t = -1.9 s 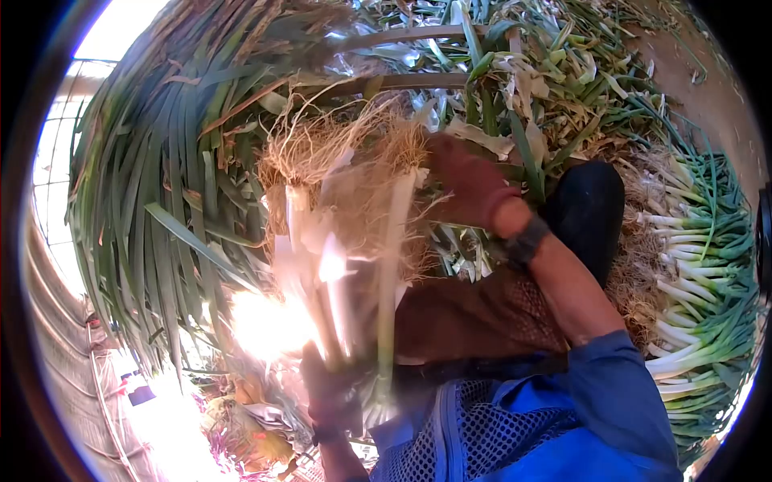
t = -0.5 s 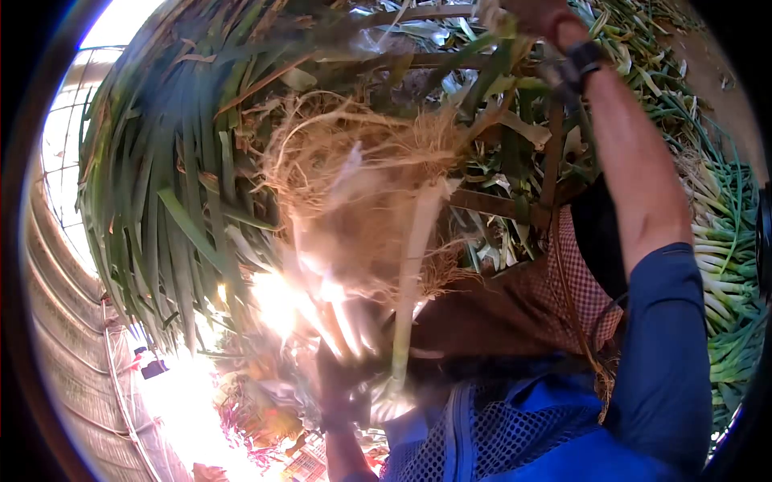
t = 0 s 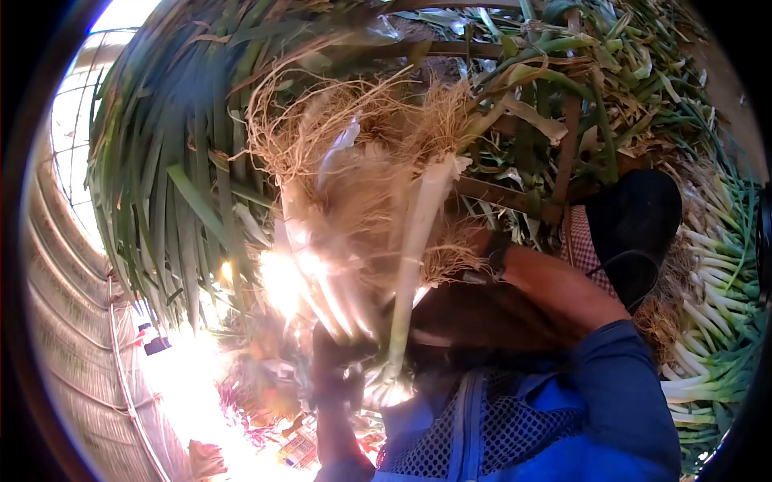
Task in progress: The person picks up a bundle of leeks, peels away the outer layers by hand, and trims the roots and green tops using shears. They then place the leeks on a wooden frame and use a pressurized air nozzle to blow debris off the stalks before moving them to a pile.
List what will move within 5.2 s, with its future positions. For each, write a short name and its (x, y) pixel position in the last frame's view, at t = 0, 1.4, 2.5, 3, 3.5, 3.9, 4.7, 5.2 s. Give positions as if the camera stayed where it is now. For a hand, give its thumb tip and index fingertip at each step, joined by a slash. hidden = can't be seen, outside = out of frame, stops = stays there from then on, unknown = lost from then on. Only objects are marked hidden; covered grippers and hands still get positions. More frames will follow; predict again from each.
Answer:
bundle of peeled leeks: (359, 295) (422, 288) (439, 292) (430, 307) (423, 310) (418, 311) (422, 311) (411, 318)
left hand: (365, 346)/(363, 312) (431, 332)/(371, 280) (475, 309)/(427, 245) (376, 321)/(362, 302) (303, 308)/(303, 296) (274, 334)/(273, 327) (335, 310)/(331, 307) (339, 319)/(339, 309)
right hand: (434, 232)/(418, 210) (568, 76)/(553, 43) (544, 196)/(530, 162) (437, 240)/(481, 219) (443, 242)/(471, 217) (441, 244)/(461, 214) (446, 247)/(458, 217) (441, 250)/(449, 219)

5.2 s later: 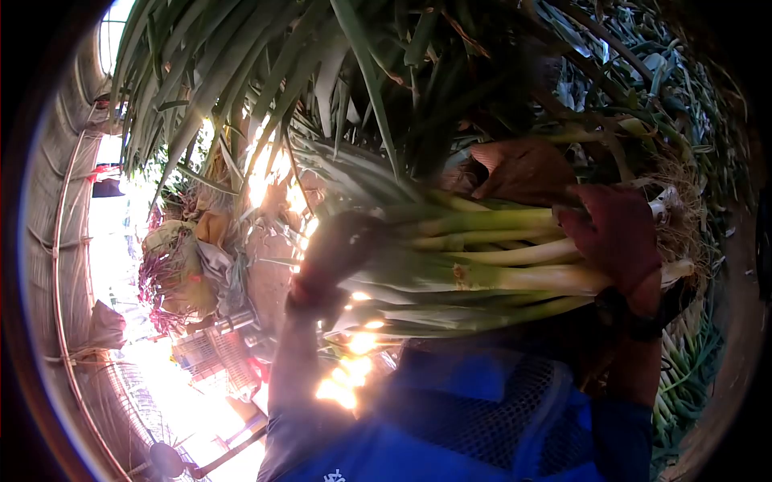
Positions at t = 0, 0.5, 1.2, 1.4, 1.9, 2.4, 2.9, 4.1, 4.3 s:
left hand: (373, 226)/(377, 216) (378, 238)/(385, 229) (384, 258)/(385, 262) (383, 250)/(386, 253) (398, 258)/(390, 263) (437, 262)/(441, 253) (429, 266)/(432, 268) (465, 253)/(434, 253) (432, 256)/(417, 245)
right hand: (564, 211)/(578, 190) (563, 212)/(578, 191) (565, 214)/(580, 191) (566, 214)/(580, 190) (564, 231)/(578, 202) (565, 228)/(578, 207) (544, 224)/(564, 212) stops

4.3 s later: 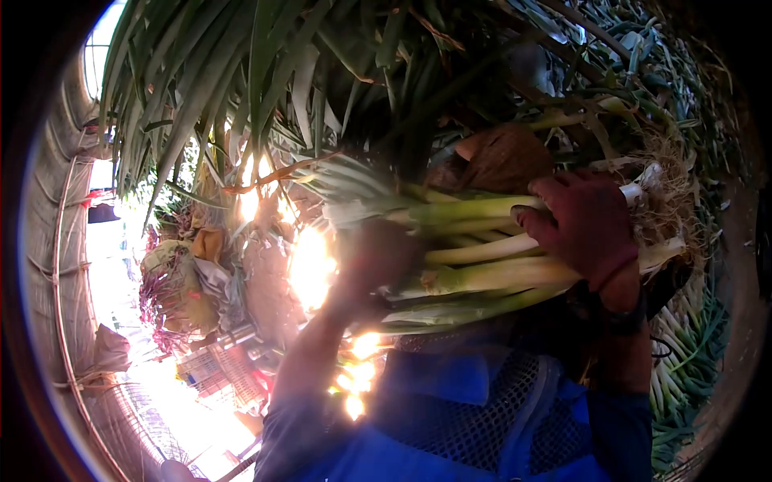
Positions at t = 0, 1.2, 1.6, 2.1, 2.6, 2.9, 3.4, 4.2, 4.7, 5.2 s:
bundle of peeled leeks: (464, 253) (471, 251) (462, 255) (461, 257) (463, 253) (465, 252) (461, 258) (464, 257) (463, 251) (463, 230)
left hand: (416, 252)/(401, 243) (252, 225)/(252, 223) (391, 200)/(383, 190) (299, 174)/(301, 165) (418, 191)/(414, 188) (359, 161)/(369, 157) (305, 206)/(310, 197) (241, 129)/(238, 118) (453, 296)/(462, 263) (538, 291)/(548, 280)
right hand: (524, 212)/(546, 197) (538, 214)/(554, 196) (530, 212)/(547, 196) (535, 213)/(550, 198) (536, 216)/(547, 191) (538, 215)/(548, 191) (532, 212)/(548, 199) (538, 217)/(548, 194) (525, 199)/(546, 188) (496, 155)/(525, 145)

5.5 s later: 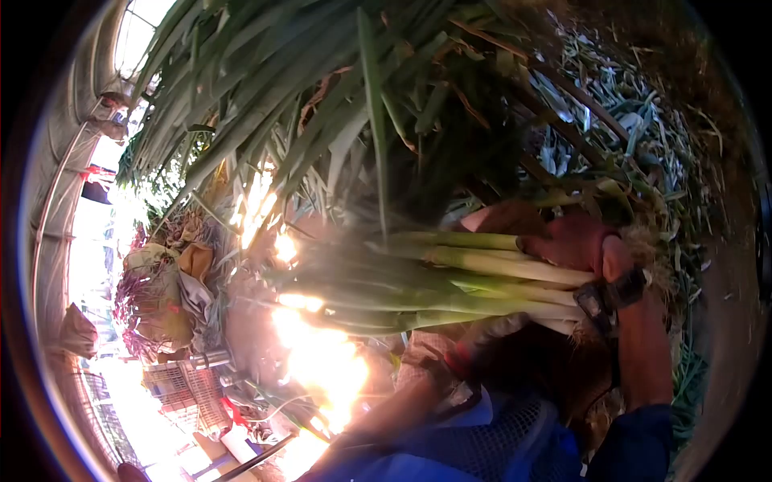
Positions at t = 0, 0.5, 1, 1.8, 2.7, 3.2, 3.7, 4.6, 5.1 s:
bundle of peeled leeks: (458, 283) (469, 282) (472, 284) (472, 290) (444, 256) (703, 337) outside outside outside
right hand: (525, 244)/(554, 245) (523, 262)/(548, 254) (523, 260)/(552, 251) (533, 257)/(557, 258) (547, 277)/(545, 272) unknown

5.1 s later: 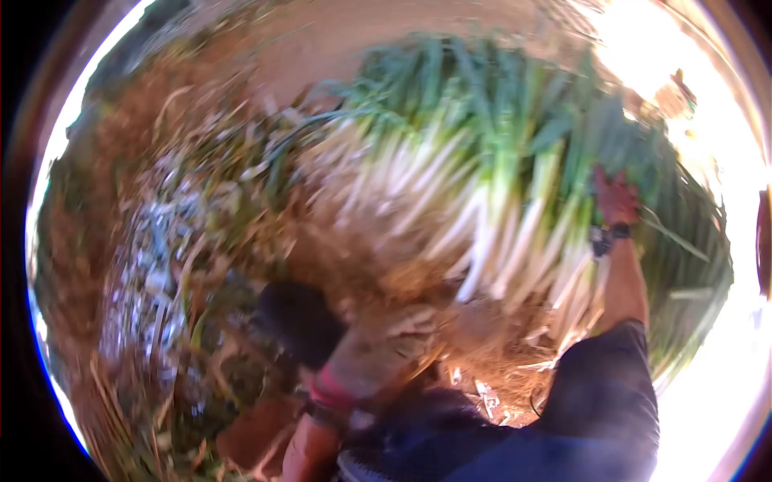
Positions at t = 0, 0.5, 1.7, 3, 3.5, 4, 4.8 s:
air nozzle gun with hose: hidden hidden (119, 320) (142, 262) (140, 273) (125, 306) (210, 474)
handful of loose leaf scraps: hidden hidden hidden (154, 299) (161, 301) (107, 316) hidden
left hand: (412, 343)/(428, 303) (301, 372)/(299, 365) (237, 408)/(225, 408) (159, 302)/(153, 302) (177, 312)/(177, 312) (135, 339)/(139, 328) (220, 478)/(216, 468)
right hand: (599, 165)/(626, 169) (500, 163)/(530, 137) (149, 323)/(147, 325) (162, 274)/(167, 278) (159, 284)/(165, 288) (155, 318)/(159, 316) outside/(223, 478)

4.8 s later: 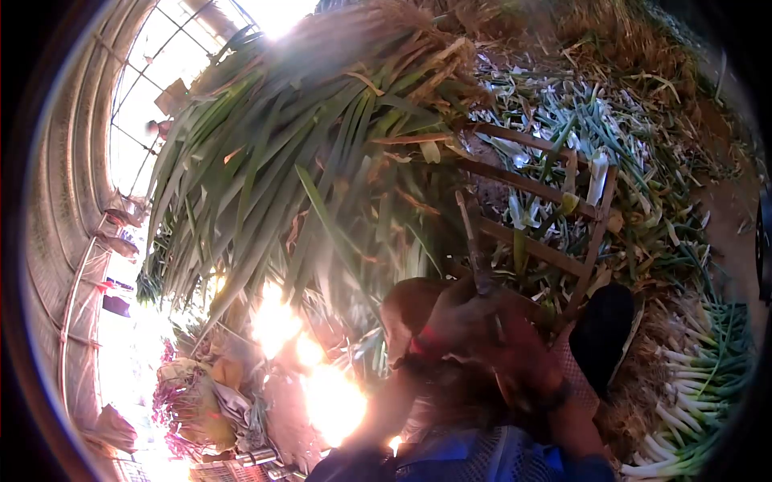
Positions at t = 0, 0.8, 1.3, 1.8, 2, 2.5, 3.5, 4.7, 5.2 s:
air nozzle gun with hose: (482, 275) (510, 269) (532, 276) (547, 303) (549, 312) (543, 280) (548, 227) (512, 288) (515, 268)
single leek with thick stalk: hidden hidden hidden (549, 249) (543, 241) (524, 228) (519, 218) (541, 251) (541, 251)
single leek with thin brown stalk: hidden hidden hidden (504, 242) (500, 241) (496, 240) (496, 236) (495, 236) (493, 230)
left hand: (492, 300)/(496, 287) (433, 261)/(409, 236) (471, 290)/(464, 262) (495, 326)/(483, 308) (510, 294)/(500, 272) (523, 281)/(516, 260) (527, 279)/(518, 254) (471, 277)/(462, 269) (499, 258)/(488, 254)
right hand: (471, 342)/(480, 296) (511, 302)/(520, 266) (529, 312)/(543, 269) (547, 323)/(555, 285) (549, 332)/(557, 297) (547, 302)/(553, 266) (551, 250)/(555, 218) (522, 314)/(526, 277) (521, 288)/(521, 254)

